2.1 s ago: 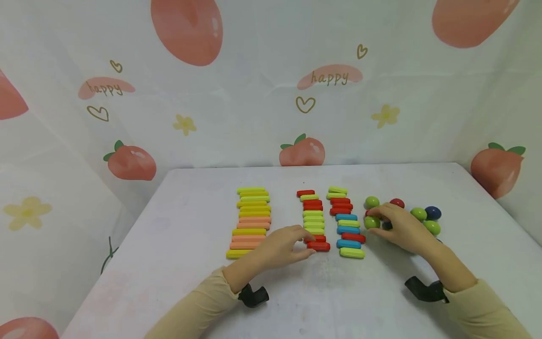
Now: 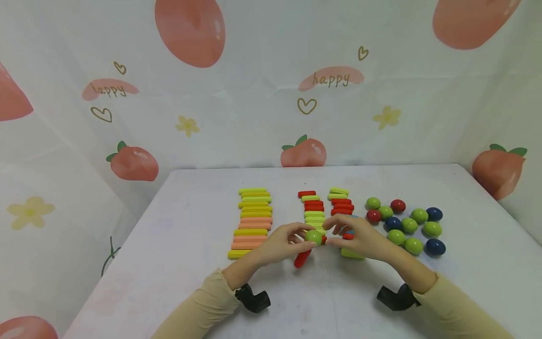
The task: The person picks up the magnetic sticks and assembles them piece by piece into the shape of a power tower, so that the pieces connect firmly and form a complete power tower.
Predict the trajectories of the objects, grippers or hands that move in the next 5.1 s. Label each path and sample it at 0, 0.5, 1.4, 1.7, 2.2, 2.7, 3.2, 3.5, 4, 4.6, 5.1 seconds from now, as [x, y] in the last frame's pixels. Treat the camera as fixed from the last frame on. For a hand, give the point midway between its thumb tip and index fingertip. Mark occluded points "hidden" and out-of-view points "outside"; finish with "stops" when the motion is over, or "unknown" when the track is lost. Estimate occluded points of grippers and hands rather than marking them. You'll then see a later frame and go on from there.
green magnetic ball: [313, 238] [294, 230] [295, 236] [295, 251] [290, 251] [291, 251] [291, 251] [295, 254] [299, 259] [300, 272] [298, 277]
red magnetic stick: [302, 257] [290, 251] [299, 257] [307, 268] [306, 263] [308, 260] [309, 261] [313, 263] [317, 269] [320, 278] [319, 281]
red magnetic stick: [322, 239] [316, 240] [315, 234] [311, 237] [301, 233] [299, 230] [299, 231] [303, 233] [308, 238] [306, 251] [302, 256]
red magnetic ball: [373, 217] [373, 217] [373, 217] [373, 217] [373, 217] [372, 216] [365, 212] [345, 214] [321, 223] [311, 234] [304, 235]
left hand: [312, 240] [293, 233] [297, 238] [306, 245] [299, 242] [297, 240] [297, 241] [301, 244] [307, 251] [306, 261] [303, 235]
right hand: [324, 239] [319, 244] [319, 237] [316, 236] [360, 210] [370, 216] [361, 212] [345, 214] [323, 223] [312, 234] [310, 232]

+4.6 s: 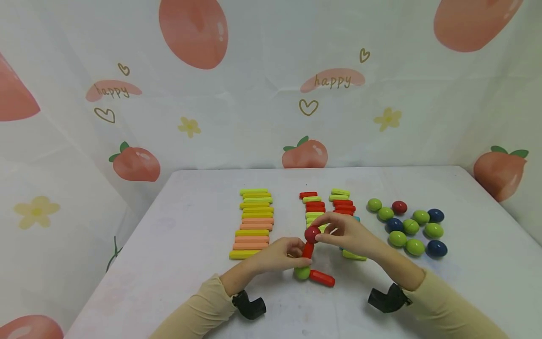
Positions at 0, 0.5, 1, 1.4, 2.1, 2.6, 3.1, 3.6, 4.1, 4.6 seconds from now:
green magnetic ball: [302, 272] [300, 278] [296, 278] [296, 280] [302, 285] stops
red magnetic stick: [307, 251] [303, 257] [297, 256] [296, 257] [298, 263] [297, 266] stops
red magnetic ball: [313, 234] [306, 235] [298, 235] [296, 236] [293, 240] [290, 243] stops
lime magnetic stick: hidden hidden [316, 234] [317, 236] [313, 238] [309, 240] stops
green magnetic ball: [374, 205] [374, 205] [374, 205] [374, 205] [374, 205] [374, 205] [374, 205] [374, 205] [345, 215] [325, 233]
left hand: [308, 262] [304, 235] [298, 236] [297, 236] [298, 240] [300, 245] stops
right hand: [314, 235] [311, 232] [319, 234] [319, 241] [317, 239] [336, 221] [371, 198] [371, 203] [343, 213] [324, 233]

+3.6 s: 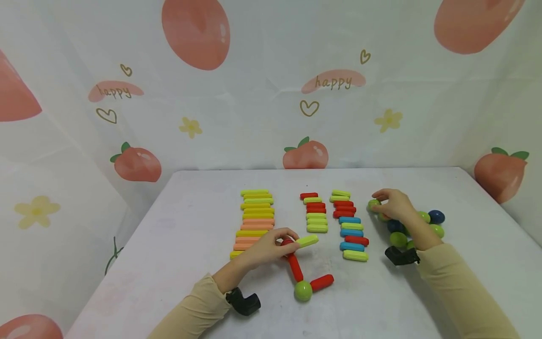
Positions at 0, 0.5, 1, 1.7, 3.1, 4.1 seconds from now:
green magnetic ball: [303, 291] [303, 291] [303, 290] [300, 289] [324, 279] [319, 283]
red magnetic stick: [322, 282] [322, 282] [322, 282] [318, 280] [322, 257] [323, 263]
green magnetic ball: [374, 205] [346, 215] [325, 234] [318, 231] [321, 234] [325, 244]
left hand: [297, 247] [297, 247] [298, 246] [291, 247] [296, 254] [292, 257]
right hand: [372, 204] [344, 214] [325, 233] [325, 269] [319, 240] [325, 228]

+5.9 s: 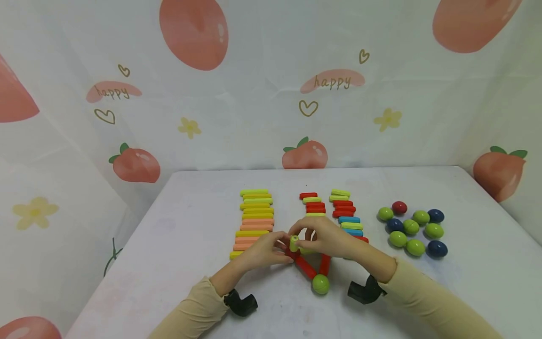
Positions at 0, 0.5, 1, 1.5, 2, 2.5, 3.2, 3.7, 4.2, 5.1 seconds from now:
green magnetic ball: [320, 284] [317, 284] [315, 285] [315, 285] [315, 285] [315, 285] [314, 285] [314, 285] [317, 270] [320, 257]
red magnetic stick: [324, 265] [321, 264] [320, 265] [319, 264] [319, 265] [319, 264] [319, 265] [319, 264] [317, 249] [316, 236]
red magnetic stick: [306, 267] [302, 268] [300, 268] [300, 267] [300, 267] [300, 268] [300, 267] [300, 267] [299, 257] [301, 247]
red magnetic ball: [291, 252] [288, 253] [287, 253] [288, 252] [288, 253] [288, 253] [288, 253] [288, 252] [286, 244] [286, 238]
lime magnetic stick: [310, 250] [308, 250] [307, 251] [306, 250] [306, 250] [306, 250] [306, 250] [306, 250] [303, 240] [301, 230]
green magnetic ball: hidden [325, 245] [324, 247] [323, 247] [323, 247] [323, 247] [324, 247] [323, 247] [318, 233] [316, 223]
lime magnetic stick: [294, 244] [290, 244] [289, 244] [289, 244] [289, 244] [289, 243] [288, 244] [289, 244] [287, 236] [288, 229]
lime magnetic stick: [315, 222] [315, 222] [316, 222] [318, 224] [328, 229] [327, 238] [325, 237] [326, 237] [320, 224] [317, 215]
lime magnetic stick: [316, 215] [316, 215] [316, 215] [316, 215] [316, 215] [316, 215] [316, 215] [316, 218] [327, 203] [320, 249]
left hand: [291, 254] [287, 256] [285, 255] [284, 256] [284, 256] [285, 256] [284, 255] [284, 255] [284, 248] [286, 240]
right hand: [290, 243] [311, 222] [320, 224] [322, 228] [327, 229] [324, 237] [322, 215] [319, 222] [332, 207] [319, 250]

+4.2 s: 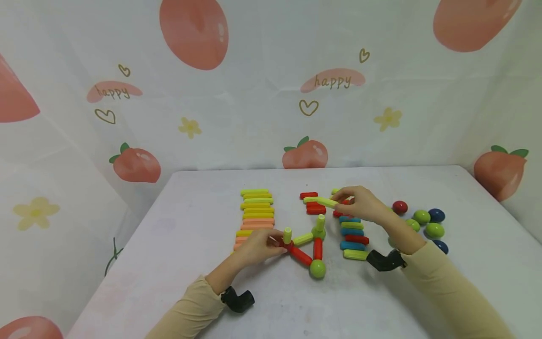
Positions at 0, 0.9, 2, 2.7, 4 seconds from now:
green magnetic ball: [318, 269] [320, 257] [319, 257] [319, 257] [325, 257]
red magnetic stick: [318, 249] [316, 236] stops
lime magnetic stick: [328, 202] [320, 248] [322, 246] [320, 246] [326, 247]
green magnetic ball: [385, 214] [385, 214] [385, 214] [385, 214] [321, 212]
right hand: [332, 207] [319, 250] [317, 247] [371, 199] [322, 212]

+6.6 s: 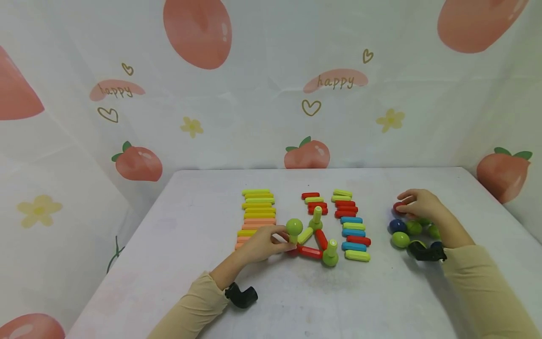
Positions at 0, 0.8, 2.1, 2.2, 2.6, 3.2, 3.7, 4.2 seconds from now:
red magnetic ball: [400, 208] [327, 202] [320, 205] stops
dark blue magnetic ball: [397, 226] [397, 226] [397, 226] [397, 226] [397, 225] [369, 215] [340, 230] [334, 238]
right hand: [398, 205] [327, 201] [391, 213] [393, 216] [392, 223] [369, 213] [341, 229] [335, 238]

